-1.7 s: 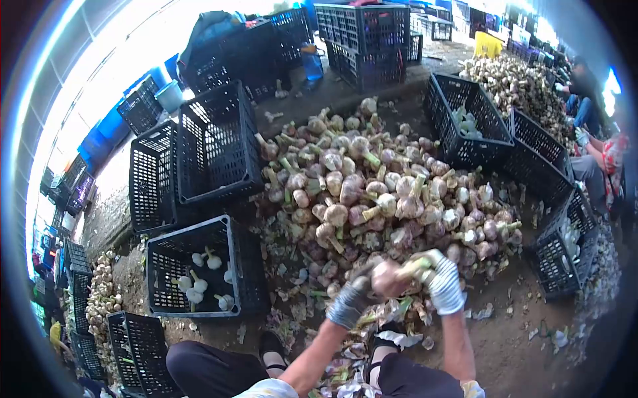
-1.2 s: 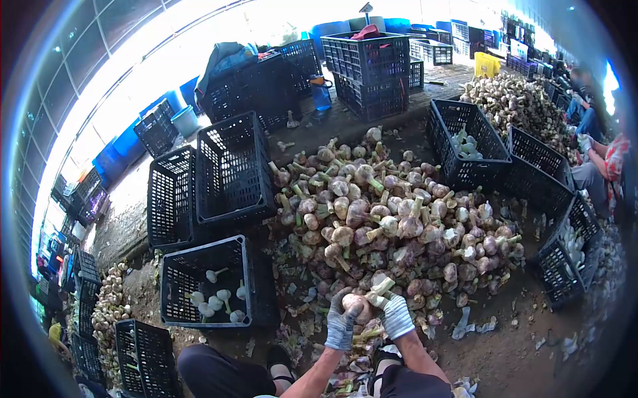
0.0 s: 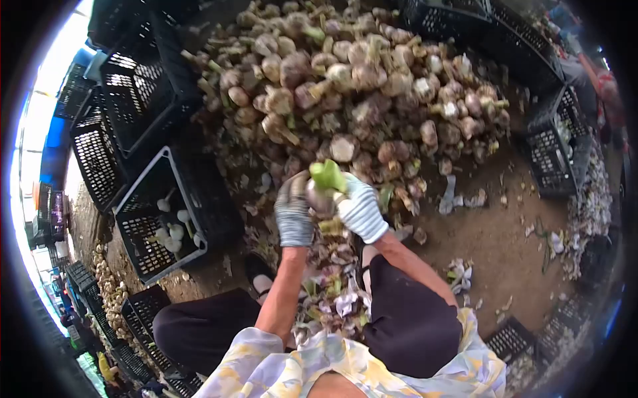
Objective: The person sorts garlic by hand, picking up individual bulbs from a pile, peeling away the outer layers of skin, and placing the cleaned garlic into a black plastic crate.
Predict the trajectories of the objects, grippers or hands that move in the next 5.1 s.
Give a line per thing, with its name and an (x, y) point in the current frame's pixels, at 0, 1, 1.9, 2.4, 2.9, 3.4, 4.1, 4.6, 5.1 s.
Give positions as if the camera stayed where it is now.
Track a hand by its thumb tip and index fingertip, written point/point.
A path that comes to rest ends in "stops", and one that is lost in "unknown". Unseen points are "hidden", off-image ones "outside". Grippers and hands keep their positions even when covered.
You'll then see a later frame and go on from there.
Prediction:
large garlic bulb with green stem: (322, 194) (315, 192) (302, 202) (319, 198) (307, 203) (295, 200) (217, 207) (161, 212) (161, 212)
small purplish garlic bulb: (389, 152) (389, 152) (389, 152) (389, 152) (389, 152) (389, 152) (386, 153) (323, 190) (330, 192)
left hand: (300, 180)/(300, 176) (323, 183)/(320, 176) (274, 180)/(299, 174) (293, 182)/(312, 180) (275, 181)/(309, 185) (270, 182)/(289, 185) (233, 177)/(230, 174) (311, 177)/(320, 176) (342, 200)/(330, 181)
right hand: (339, 191)/(335, 182) (329, 192)/(336, 184) (338, 218)/(332, 190) (336, 206)/(332, 199) (323, 215)/(318, 220) (324, 249)/(336, 235) (384, 159)/(385, 142) (344, 193)/(341, 185) (344, 176)/(337, 173)

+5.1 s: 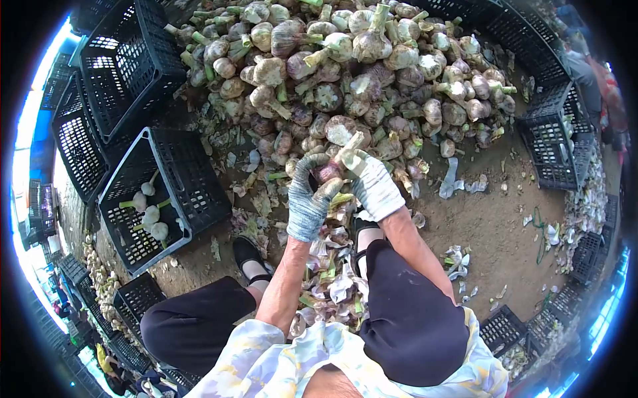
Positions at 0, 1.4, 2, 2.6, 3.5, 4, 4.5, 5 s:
small purplish garlic bulb: (327, 174) (315, 168) (322, 184) (323, 185) (315, 179) (307, 191) (159, 204) hidden
garlic bulb with thick stalk: (341, 131) (341, 131) (341, 131) (341, 131) (341, 131) (341, 131) (337, 130) (323, 183)
left hand: (341, 184)/(327, 161) (320, 167)/(304, 151) (325, 172)/(323, 169) (296, 166)/(312, 158) (306, 167)/(302, 163) (282, 169)/(302, 164) (153, 190)/(146, 189) (319, 180)/(317, 161)
right hand: (343, 157)/(336, 153) (339, 175)/(336, 167) (343, 194)/(336, 183) (341, 195)/(344, 175) (335, 177)/(334, 166) (329, 209)/(329, 202) (336, 142)/(344, 115) (338, 168)/(340, 159)

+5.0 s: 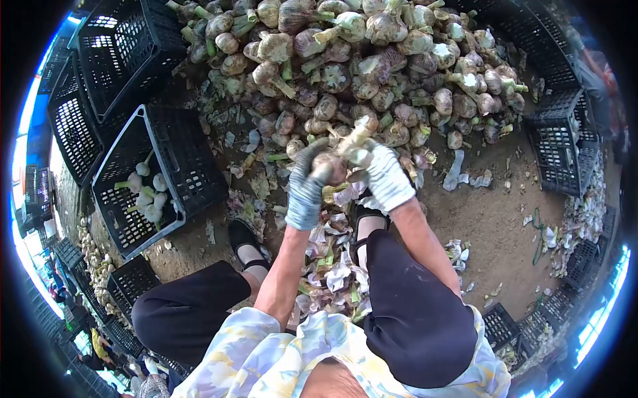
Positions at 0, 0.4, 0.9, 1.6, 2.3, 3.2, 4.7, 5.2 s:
garlic bulb with thick stalk: (330, 167) (327, 169) (325, 171) (322, 173) (328, 177) (318, 172) (295, 160) hidden
left hand: (324, 164)/(322, 143) (310, 157)/(316, 146) (311, 159)/(310, 150) (293, 147)/(321, 154) (316, 162)/(313, 154) (312, 157)/(309, 144) (266, 148)/(262, 146) (272, 145)/(276, 142)
right hand: (345, 152)/(347, 143) (348, 165)/(345, 149) (338, 157)/(337, 141) (342, 175)/(336, 155) (355, 176)/(344, 168) (328, 164)/(327, 150) (334, 218)/(331, 210) (403, 126)/(400, 117)

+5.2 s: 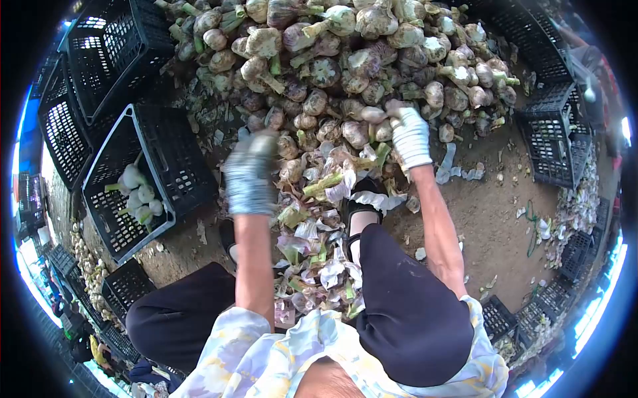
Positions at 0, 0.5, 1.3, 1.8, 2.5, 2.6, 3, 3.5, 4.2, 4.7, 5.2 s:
pink garlic bulb with thin stem: (396, 108) (343, 150) (324, 159) (314, 168) (303, 165) (292, 178) (316, 164) (318, 170) (328, 172) (321, 167) (320, 162)
left hand: (262, 140)/(265, 138) (348, 167)/(329, 134) (326, 165)/(315, 143) (288, 147)/(311, 152) (309, 157)/(302, 145) (287, 154)/(298, 152) (318, 151)/(309, 144) (321, 157)/(314, 148) (318, 155)/(325, 150) (311, 146)/(317, 145) (307, 140)/(309, 137)
right hand: (395, 119)/(392, 110) (360, 140)/(353, 132) (347, 154)/(338, 145) (345, 165)/(335, 156) (377, 142)/(375, 145) (423, 129)/(421, 125) (342, 169)/(336, 158) (350, 165)/(344, 161) (336, 165)/(331, 153) (326, 169)/(324, 155) (334, 172)/(333, 150)

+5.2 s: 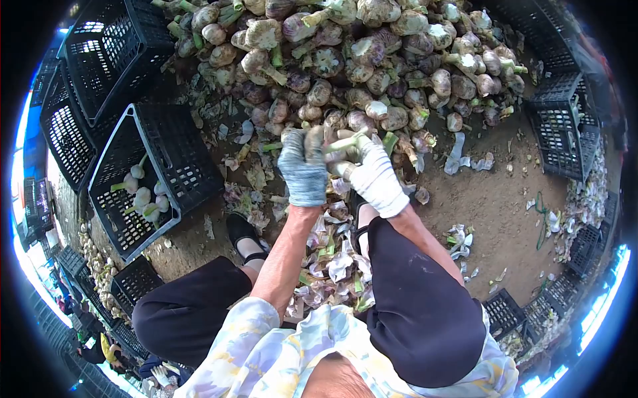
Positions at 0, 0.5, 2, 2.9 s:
pink garlic bulb with thin stem: (325, 153) (329, 160) (219, 153) (322, 148)
left hand: (311, 131)/(313, 128) (315, 137)/(328, 139) (197, 147)/(209, 135) (302, 137)/(309, 128)
right hand: (340, 164)/(339, 140) (347, 160)/(338, 150) (342, 134)/(343, 113) (333, 159)/(333, 155)

